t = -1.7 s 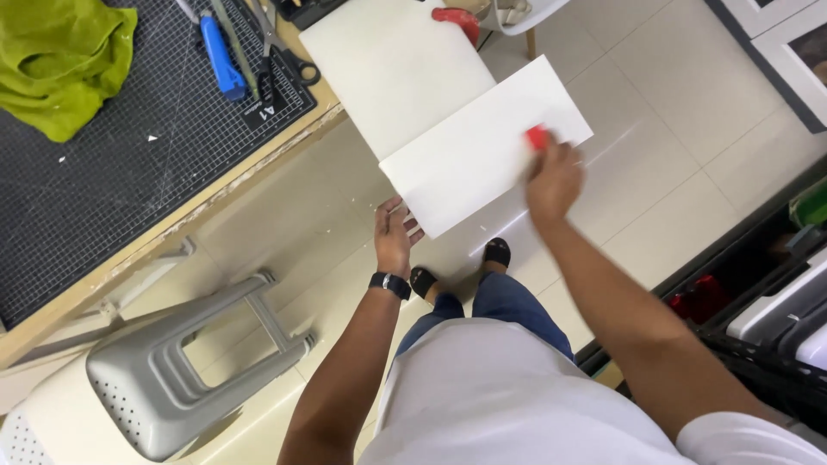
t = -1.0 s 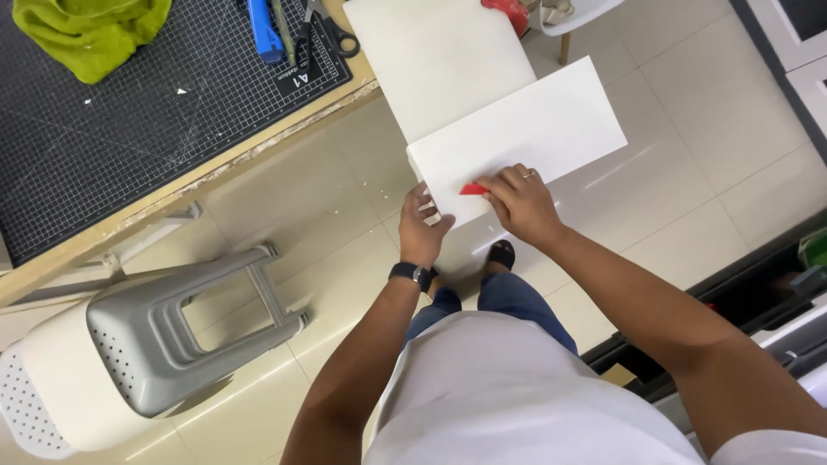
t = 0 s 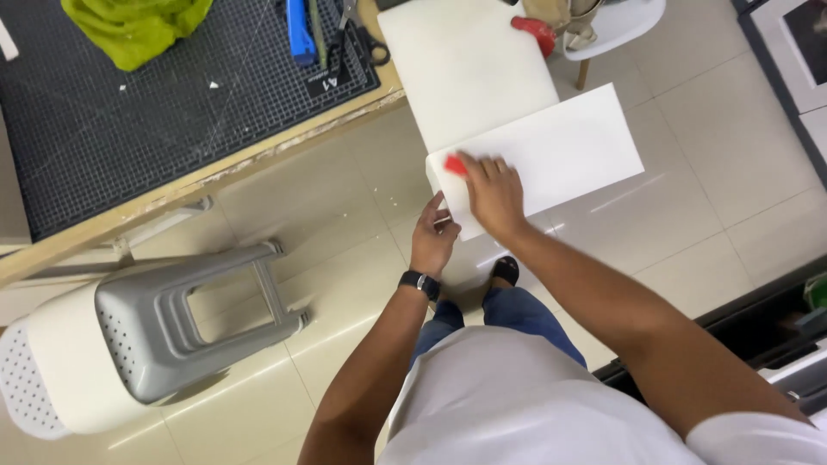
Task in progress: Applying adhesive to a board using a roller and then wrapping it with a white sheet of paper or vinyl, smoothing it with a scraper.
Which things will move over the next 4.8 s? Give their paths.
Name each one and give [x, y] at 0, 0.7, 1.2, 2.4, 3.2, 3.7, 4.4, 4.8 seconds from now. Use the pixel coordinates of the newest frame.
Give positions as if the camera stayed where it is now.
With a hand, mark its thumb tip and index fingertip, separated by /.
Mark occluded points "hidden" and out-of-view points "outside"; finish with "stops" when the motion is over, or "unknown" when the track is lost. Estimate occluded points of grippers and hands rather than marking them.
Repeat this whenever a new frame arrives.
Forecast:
small red scraper: [456, 165] [575, 123] [529, 152] [628, 149] [565, 230] [627, 157] [553, 130] [558, 130]
board wrapped in white sheet: [535, 160] [536, 162] [536, 161] [533, 162] [498, 179] [497, 180] stops
left hand: [454, 226]/[439, 195] [452, 228]/[440, 195] [449, 225]/[439, 194] [448, 226]/[436, 196] [578, 192]/[596, 159] [590, 184]/[583, 119] [540, 215]/[521, 165] [533, 211]/[522, 163]
right hand: [467, 178]/[458, 157] [576, 147]/[590, 115] [539, 178]/[549, 162] [624, 169]/[642, 143] [567, 238]/[574, 209] [629, 171]/[630, 144] [566, 131]/[553, 126] [570, 134]/[560, 129]

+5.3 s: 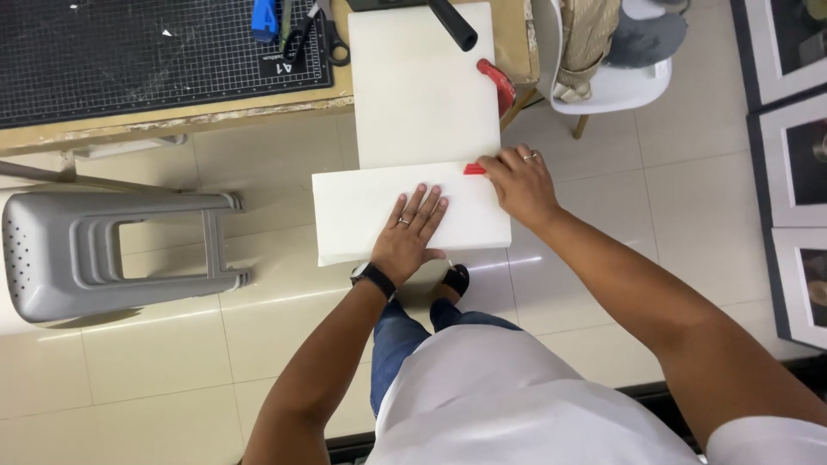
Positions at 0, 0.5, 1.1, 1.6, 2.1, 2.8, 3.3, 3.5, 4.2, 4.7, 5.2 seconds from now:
small red scraper: [477, 169] [456, 175] [472, 210] [435, 188] [400, 175] [371, 199] [464, 171] [448, 172] [377, 178] [365, 179] [379, 191]
board wrapped in white sheet: [412, 212] [413, 207] [444, 205] [458, 200] [458, 199] [457, 201] [456, 202] [458, 199] [457, 195] [459, 200] [453, 206]
left hand: [446, 255]/[446, 201] [435, 249]/[437, 201] [420, 257]/[358, 195] [430, 254]/[366, 196] [427, 254]/[375, 196] [428, 252]/[351, 205] [427, 254]/[392, 201] [428, 253]/[392, 201] [425, 254]/[392, 201] [424, 253]/[391, 205] [396, 252]/[345, 200]
right hand: [489, 174]/[481, 163] [468, 181]/[461, 171] [485, 216]/[477, 206] [444, 193]/[443, 188] [415, 176]/[407, 170] [386, 199]/[377, 196] [478, 177]/[473, 164] [463, 179]/[455, 166] [396, 186]/[383, 171] [384, 189]/[367, 171] [390, 207]/[383, 184]

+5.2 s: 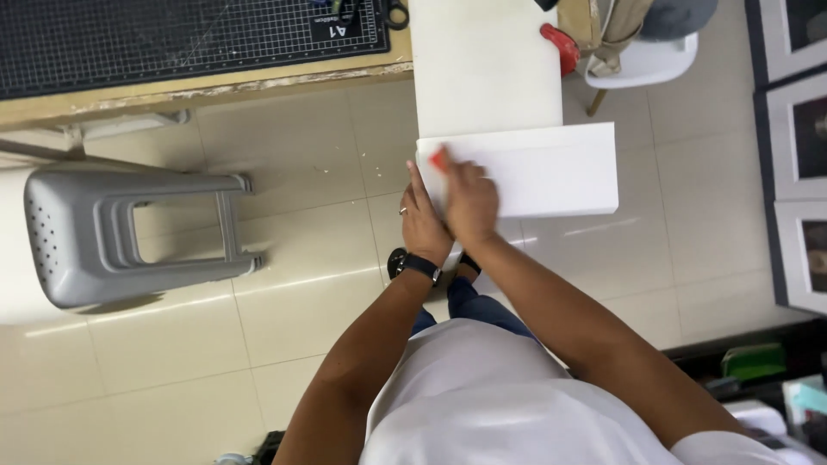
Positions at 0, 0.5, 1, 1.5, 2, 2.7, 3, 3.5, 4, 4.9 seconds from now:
small red scraper: [441, 159] [425, 176] [452, 199] [506, 194] [566, 193] [424, 201] [582, 191] [505, 187] [451, 198] [423, 161]
left hand: [452, 223]/[407, 168] [456, 208]/[404, 172] [455, 223]/[401, 166] [454, 224]/[398, 169] [456, 224]/[401, 169] [442, 211]/[401, 165] [456, 222]/[404, 169] [453, 224]/[402, 170] [451, 220]/[408, 167] [411, 178]/[410, 171]
right hand: [450, 175]/[445, 151] [435, 191]/[429, 166] [462, 222]/[454, 195] [513, 224]/[510, 189] [565, 221]/[567, 211] [433, 222]/[429, 208] [576, 213]/[591, 200] [506, 216]/[508, 202] [452, 231]/[451, 202] [425, 188]/[425, 157]

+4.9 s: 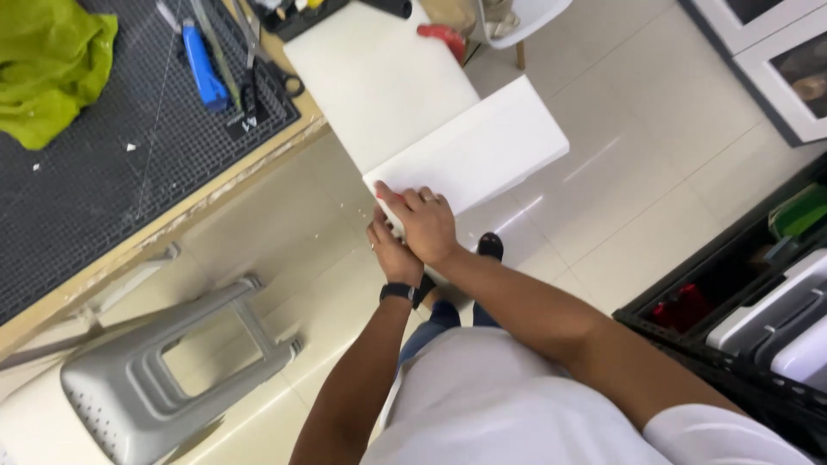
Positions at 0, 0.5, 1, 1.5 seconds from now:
small red scraper: [380, 192] [462, 181] [435, 145] [431, 163]
left hand: [375, 213]/[374, 206] [440, 231]/[375, 203] stops
right hand: [394, 214]/[379, 189] [479, 181]/[462, 174] [447, 141]/[442, 138] [445, 162]/[436, 156]

